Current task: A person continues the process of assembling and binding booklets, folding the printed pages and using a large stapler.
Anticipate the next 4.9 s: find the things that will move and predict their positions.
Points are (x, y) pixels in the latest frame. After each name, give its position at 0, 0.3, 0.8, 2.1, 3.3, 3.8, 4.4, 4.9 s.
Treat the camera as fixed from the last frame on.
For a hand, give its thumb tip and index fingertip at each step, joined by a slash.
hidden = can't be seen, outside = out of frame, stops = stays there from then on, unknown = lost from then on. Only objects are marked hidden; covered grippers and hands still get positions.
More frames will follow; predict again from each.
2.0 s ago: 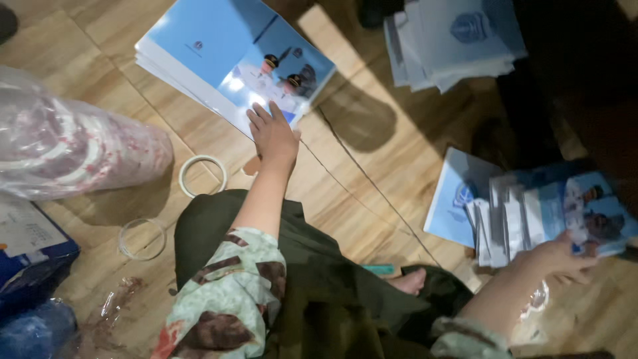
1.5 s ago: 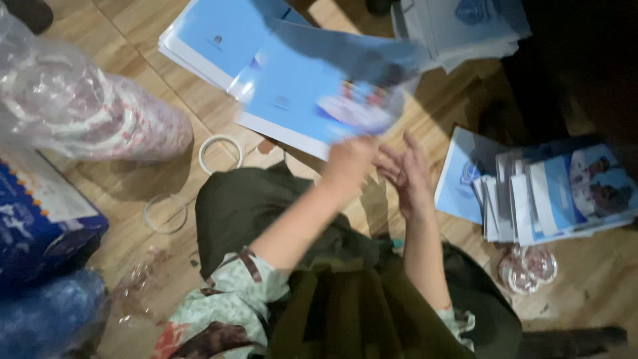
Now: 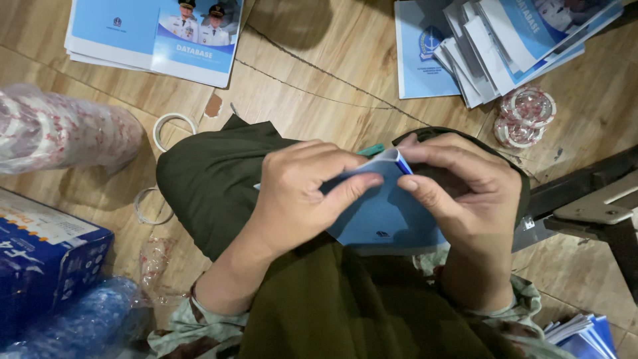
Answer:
blue DATABASE cover sheet: (384, 204) (386, 209) (391, 214) (391, 198) (376, 190) (375, 185) (381, 184) (376, 187)
left hand: (381, 180)/(367, 178) (387, 190)/(369, 191) (393, 196)/(373, 200) (387, 178)/(366, 185) (370, 165)/(352, 172) (353, 161)/(332, 165) (363, 158)/(346, 163) (368, 161)/(348, 173)
right hand: (401, 183)/(403, 158) (406, 181)/(406, 174) (407, 180)/(410, 178) (408, 162)/(410, 158) (395, 163)/(400, 156) (410, 181)/(415, 163) (411, 160)/(419, 159) (402, 159)/(407, 157)

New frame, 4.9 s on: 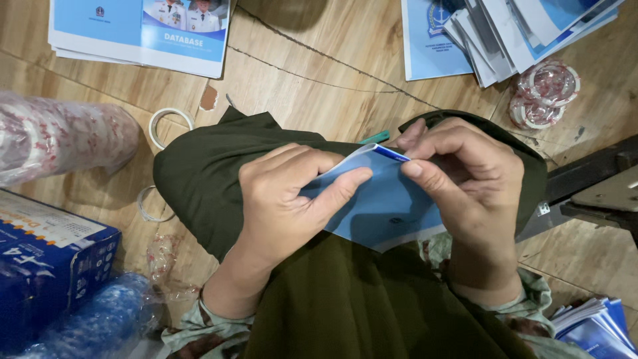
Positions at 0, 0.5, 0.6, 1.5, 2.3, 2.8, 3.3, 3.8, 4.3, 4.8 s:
blue DATABASE cover sheet: (377, 199) (377, 207) (375, 208) (369, 196) (383, 187) (386, 198) (380, 194) (382, 187) (374, 193) (370, 192)
left hand: (368, 172)/(346, 185) (369, 181)/(349, 189) (369, 180)/(357, 181) (326, 179)/(324, 166) (314, 217)/(317, 200) (316, 185)/(312, 182) (295, 194)/(285, 184) (303, 192)/(301, 186) (316, 191)/(313, 182) (315, 182)/(320, 178)
right hand: (406, 167)/(412, 164) (390, 166)/(396, 155) (384, 158)/(390, 152) (416, 198)/(412, 182) (454, 224)/(454, 186) (454, 207)/(454, 196) (484, 212)/(472, 179) (473, 210)/(468, 185) (442, 189)/(442, 184) (425, 183)/(429, 184)

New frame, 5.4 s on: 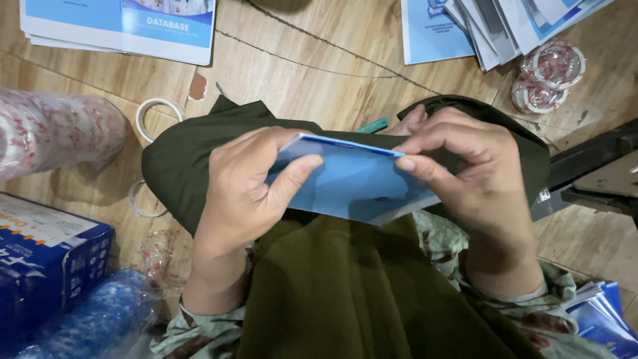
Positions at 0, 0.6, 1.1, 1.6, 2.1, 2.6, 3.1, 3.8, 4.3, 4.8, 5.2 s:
blue DATABASE cover sheet: (354, 179) (292, 30) (307, 33) (311, 40) (311, 43) (312, 44) (311, 44) (313, 37) (309, 29) stops
small green folding tool: (373, 126) (373, 126) (373, 126) (373, 126) (373, 126) (373, 126) (373, 126) (354, 137) (342, 34) outside (352, 84)
left hand: (321, 164)/(307, 150) (338, 65)/(349, 63) (281, 58)/(266, 61) (304, 73)/(281, 73) (302, 70)/(277, 73) (301, 74)/(277, 72) (299, 74)/(273, 58) (342, 96)/(340, 42) (331, 92)/(342, 45) (321, 81)/(340, 51) (346, 101)/(328, 42)
right hand: (395, 168)/(398, 157) (398, 56)/(387, 38) (353, 71)/(359, 64) (356, 77)/(358, 74) (353, 85)/(350, 64) (354, 85)/(350, 63) (355, 84)/(351, 64) (369, 139)/(363, 134) (359, 42)/(348, 28) outside (377, 95)/(355, 80)

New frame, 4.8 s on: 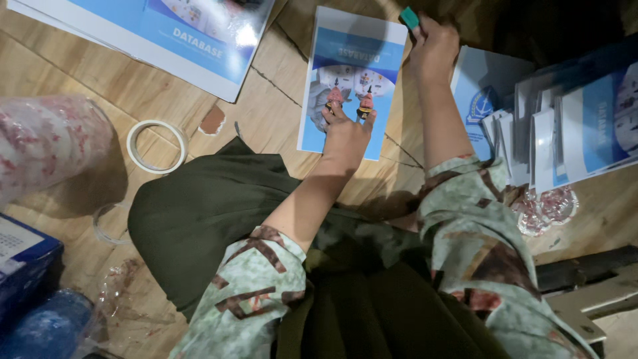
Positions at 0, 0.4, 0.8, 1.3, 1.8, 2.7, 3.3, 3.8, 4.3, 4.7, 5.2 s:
blue DATABASE cover sheet: (352, 83) (353, 83) (368, 100) (367, 106) (358, 109) (357, 116) stops
small green folding tool: (410, 19) (379, 154) (377, 210) stops
left hand: (346, 136)/(375, 112) (364, 162)/(368, 104) (345, 126)/(317, 101) (343, 128)/(312, 135) (336, 128)/(310, 133) (336, 129)/(311, 134) (337, 129)/(312, 134) (338, 127)/(310, 133) (335, 135)/(300, 133) (328, 140)/(306, 136) (320, 142)/(300, 139)
right hand: (417, 24)/(414, 16) (399, 172)/(383, 152) (395, 159)/(397, 147) (389, 159)/(399, 141) (376, 156)/(383, 139) (375, 166)/(378, 141) stops

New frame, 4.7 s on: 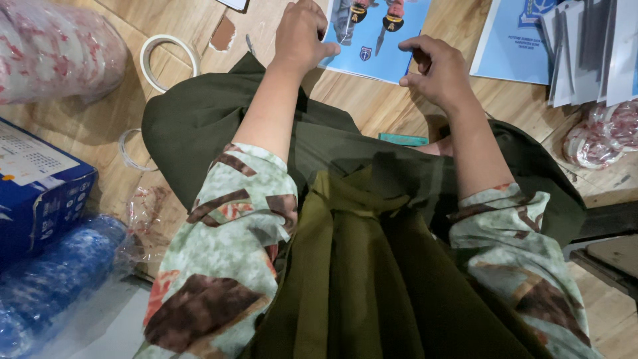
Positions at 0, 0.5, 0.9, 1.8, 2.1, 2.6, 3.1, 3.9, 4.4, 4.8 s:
blue DATABASE cover sheet: (376, 20) (376, 21) (375, 22) (375, 22) (374, 21) (377, 16) outside outside stops
small green folding tool: (403, 140) (403, 140) (403, 140) (403, 140) (403, 140) (403, 140) (403, 140) (403, 140) (403, 140) (396, 113)
left hand: (348, 54)/(323, 46) (339, 56)/(316, 47) (339, 56)/(313, 46) (337, 57)/(321, 54) (336, 51)/outside (371, 71)/(358, 33) (353, 69)/(389, 31) (354, 62)/(391, 34) stops
right hand: (402, 89)/(404, 53) (402, 87)/(404, 54) (401, 85)/(404, 53) (401, 83)/(404, 52) (402, 82)/(404, 50) (401, 80)/(405, 47) (400, 49)/outside outside outside (412, 131)/(406, 114)

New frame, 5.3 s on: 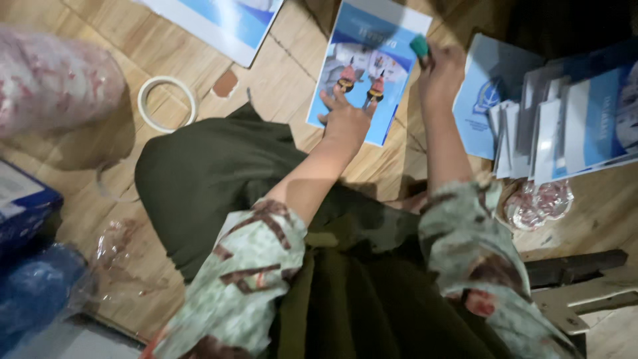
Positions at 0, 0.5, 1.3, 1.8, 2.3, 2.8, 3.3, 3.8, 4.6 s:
blue DATABASE cover sheet: (367, 70) (368, 68) (412, 248) (478, 240) (441, 277) (471, 334) (480, 270) outside outside
small green folding tool: (420, 47) (382, 152) hidden hidden hidden (366, 192) stops
left hand: (336, 129)/(375, 107) (358, 121)/(376, 110) (421, 237)/(434, 213) (386, 231)/(394, 210) (389, 301)/(388, 245) outside/(409, 331) (401, 307)/(402, 295) (240, 13)/outside outside
right hand: (430, 60)/(424, 34) (391, 166)/(387, 164) (472, 244)/(486, 230) (446, 296)/(508, 282) (458, 276)/(453, 271) (450, 311)/(471, 308) (491, 261)/(510, 257) outside outside

